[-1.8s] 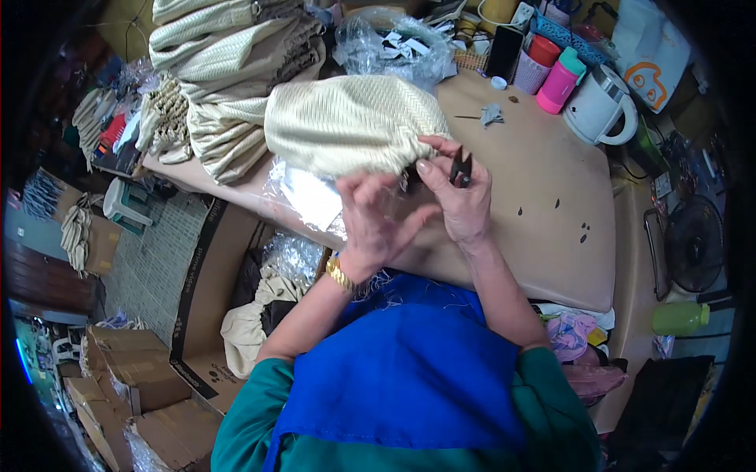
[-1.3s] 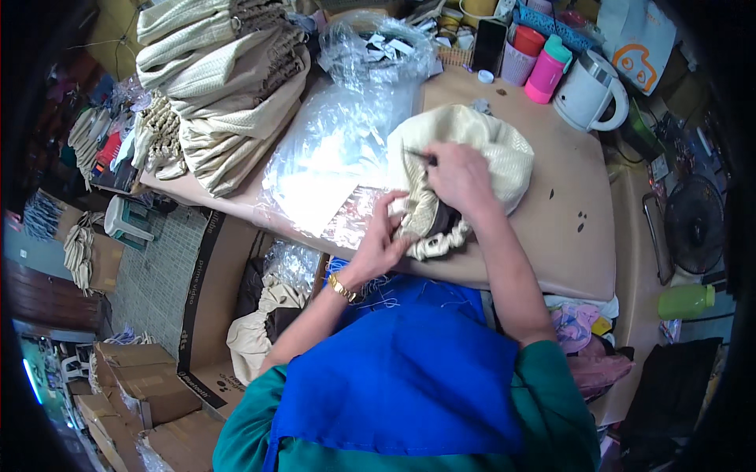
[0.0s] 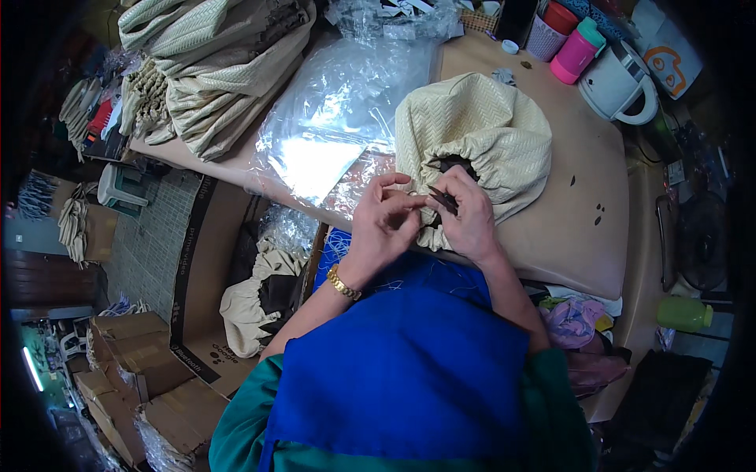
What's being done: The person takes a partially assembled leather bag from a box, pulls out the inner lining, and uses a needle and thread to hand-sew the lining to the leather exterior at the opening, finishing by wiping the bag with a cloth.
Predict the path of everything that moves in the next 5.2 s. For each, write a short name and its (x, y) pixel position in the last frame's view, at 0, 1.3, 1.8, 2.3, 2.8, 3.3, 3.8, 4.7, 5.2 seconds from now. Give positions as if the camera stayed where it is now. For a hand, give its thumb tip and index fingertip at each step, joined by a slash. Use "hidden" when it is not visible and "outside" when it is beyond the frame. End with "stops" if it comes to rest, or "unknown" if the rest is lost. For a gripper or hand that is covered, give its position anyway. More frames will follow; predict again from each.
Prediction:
black thread snips: (443, 199) (442, 215) (443, 214) (443, 216) (457, 216) (455, 208) (468, 197) (499, 192) (487, 201)
left hand: (418, 214)/(420, 196) (423, 213)/(422, 209) (405, 207)/(405, 207) (419, 227)/(412, 218) (427, 205)/(421, 198) (430, 197)/(422, 192) (437, 257)/(423, 251) (400, 194)/(389, 167) (413, 191)/(417, 182)
right hand: (434, 200)/(441, 196) (449, 226)/(451, 208) (445, 224)/(448, 205) (445, 225)/(448, 205) (454, 220)/(455, 202) (454, 214)/(456, 198) (458, 206)/(463, 188) (477, 184)/(462, 188) (463, 197)/(458, 197)

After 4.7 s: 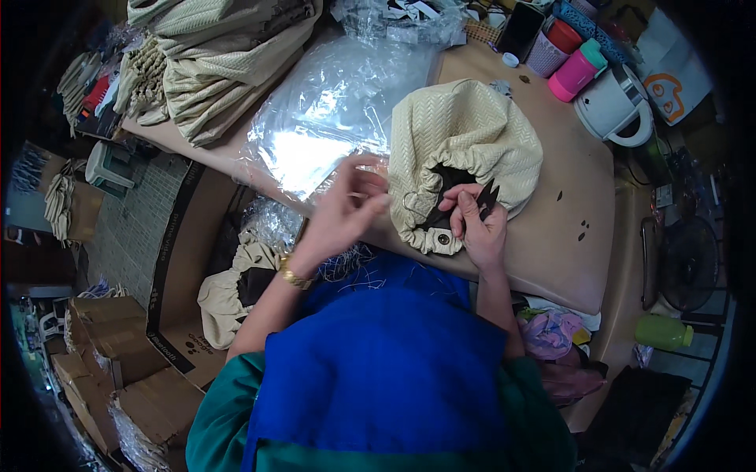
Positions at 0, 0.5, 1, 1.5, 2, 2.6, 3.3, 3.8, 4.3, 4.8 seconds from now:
cream woven leather bag: (464, 157) (464, 157) (463, 155) (463, 156) (415, 129) (407, 140) (405, 141) (406, 140) (398, 141) (407, 140)
black thread snips: (486, 201) (474, 209) (455, 221) (470, 250) (496, 183) (474, 198) (497, 195) (475, 204) (520, 175) hidden
left hand: (385, 196)/(377, 167) (399, 194)/(403, 185) (406, 216)/(417, 186) (411, 212)/(424, 189) (408, 188)/(443, 161) (441, 199)/(460, 178) (454, 195)/(449, 191) (450, 197)/(446, 193) (422, 268)/(420, 258) (412, 233)/(422, 221)
right hand: (463, 191)/(448, 194) (449, 203)/(443, 203) (426, 226)/(428, 199) (446, 239)/(466, 234) (479, 179)/(483, 163) (465, 196)/(476, 188) (470, 200)/(478, 189) (478, 217)/(482, 201) (517, 184)/(519, 177) (507, 93)/(507, 87)

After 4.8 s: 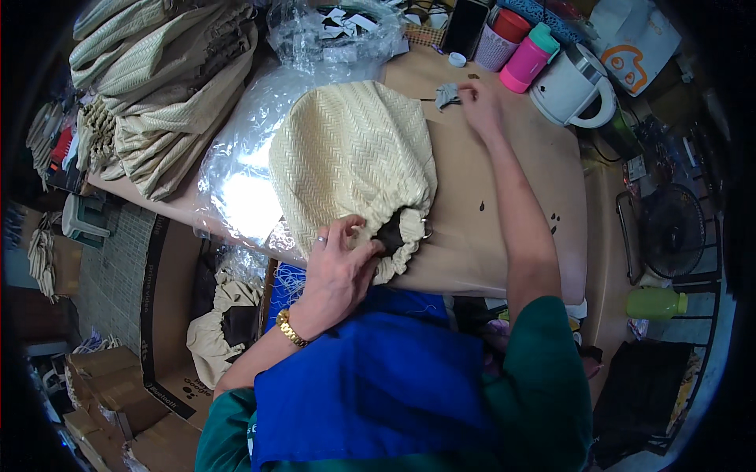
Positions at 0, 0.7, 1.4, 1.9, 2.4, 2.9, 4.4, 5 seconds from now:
cream woven leather bag: (353, 171) (349, 179) (369, 170) (364, 179) stops
needle tool with gray handle: (433, 100) (471, 55) (492, 80) (462, 131) (386, 255) (380, 259) (371, 257) (374, 256)
small gray cloth: (448, 94) (448, 94) (475, 85) (436, 69) stops
left hand: (372, 263)/(380, 250) (346, 255)/(341, 221) (355, 261)/(376, 228) (365, 266)/(350, 213) (366, 265)/(352, 214) (364, 263)/(355, 212) (366, 263)/(355, 212) (365, 269)/(350, 216)
right hand: (458, 97)/(458, 91) (482, 39)/(479, 40) (476, 83)/(483, 81) (448, 205)/(423, 192) (417, 261)/(397, 249) (407, 265)/(393, 246) (419, 259)/(394, 249) (414, 255)/(390, 244)

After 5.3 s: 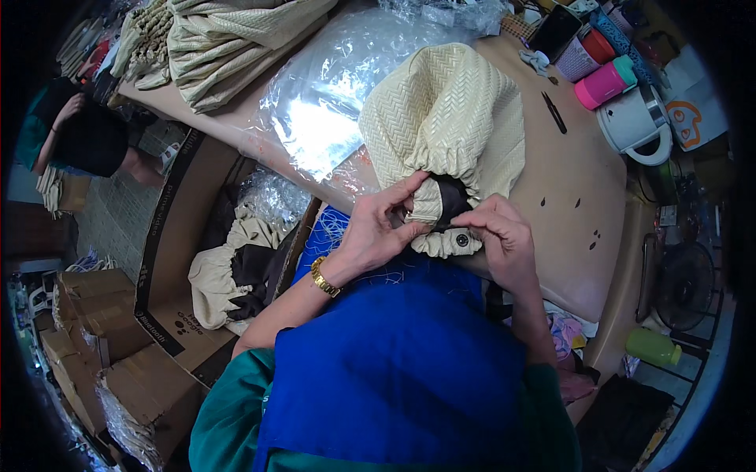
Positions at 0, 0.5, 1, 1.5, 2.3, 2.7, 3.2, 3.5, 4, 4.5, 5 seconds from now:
needle tool with gray handle: (455, 223) (467, 221) (450, 219) (466, 218) (471, 216) (455, 217) (463, 217) (452, 219) (448, 211) (456, 211) (457, 214)
left hand: (423, 234)/(418, 175) (423, 234)/(422, 174) (427, 230)/(422, 166) (424, 233)/(422, 171) (427, 230)/(431, 164) (426, 227)/(432, 164) (429, 228)/(433, 162) (426, 231)/(429, 162) (430, 231)/(424, 159) (427, 229)/(424, 160) (427, 226)/(435, 157)
right hand: (477, 225)/(459, 218) (484, 233)/(465, 216) (471, 227)/(458, 215) (487, 229)/(466, 212) (488, 226)/(472, 210) (487, 230)/(463, 210) (485, 227)/(465, 208) (481, 229)/(463, 209) (484, 221)/(459, 208) (494, 222)/(466, 208) (480, 227)/(460, 207)

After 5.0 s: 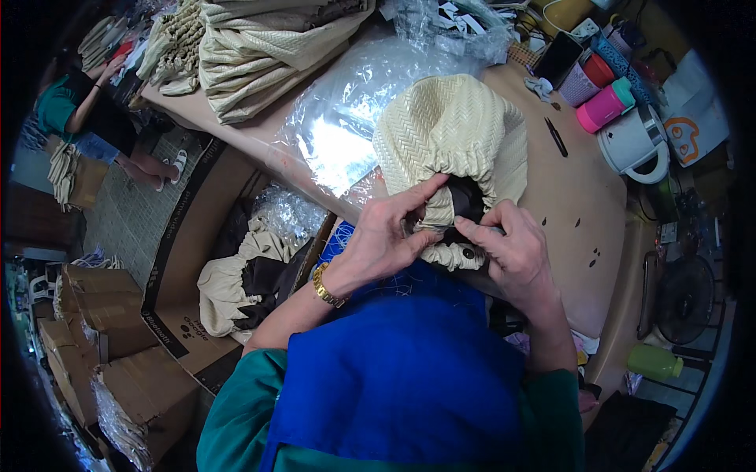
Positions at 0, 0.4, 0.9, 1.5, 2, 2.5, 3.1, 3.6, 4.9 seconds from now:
needle tool with gray handle: (462, 229) (454, 223) (459, 218) (454, 224) (474, 221) (461, 223) (456, 219) (471, 209) (455, 218)
left hand: (435, 240)/(443, 177) (437, 245)/(439, 177) (437, 240)/(433, 171) (438, 241)/(434, 172) (434, 241)/(432, 173) (432, 239)/(430, 173) (434, 245)/(430, 175) (433, 240)/(435, 169) (434, 240)/(428, 173)
right hand: (483, 241)/(464, 222) (482, 229)/(464, 213) (481, 224)/(469, 213) (474, 221)/(460, 219) (496, 233)/(475, 214) (482, 236)/(465, 215) (478, 220)/(470, 212) (480, 217)/(472, 214) (471, 215)/(465, 213)

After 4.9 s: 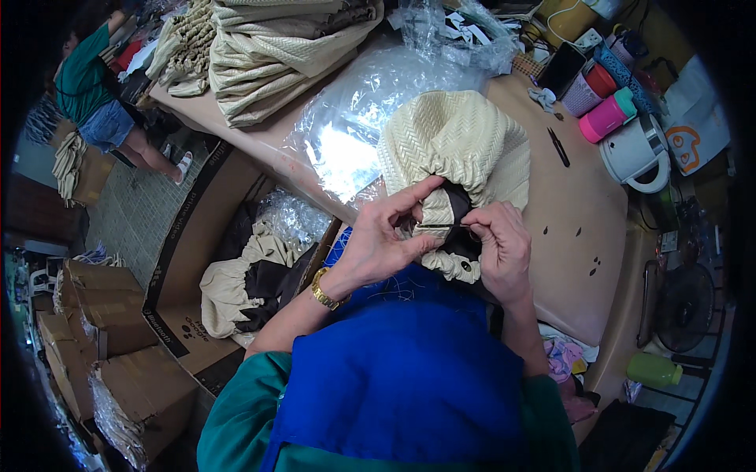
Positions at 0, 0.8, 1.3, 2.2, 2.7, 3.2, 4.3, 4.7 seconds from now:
needle tool with gray handle: (459, 225) (480, 230) (472, 230) (470, 228) hidden hidden (474, 232) (469, 234)
left hand: (438, 247)/(434, 181) (432, 244)/(439, 179) (433, 245)/(436, 177) (433, 243)/(441, 181) (439, 239)/(438, 185) (446, 258)/(452, 217) (416, 244)/(412, 234) (416, 246)/(414, 234)
right hand: (475, 223)/(470, 221) (508, 237)/(492, 226) (498, 236)/(481, 225) (491, 240)/(471, 224) (491, 206)/(483, 203) (456, 236)/(452, 209) (481, 242)/(471, 227) (480, 244)/(466, 229)

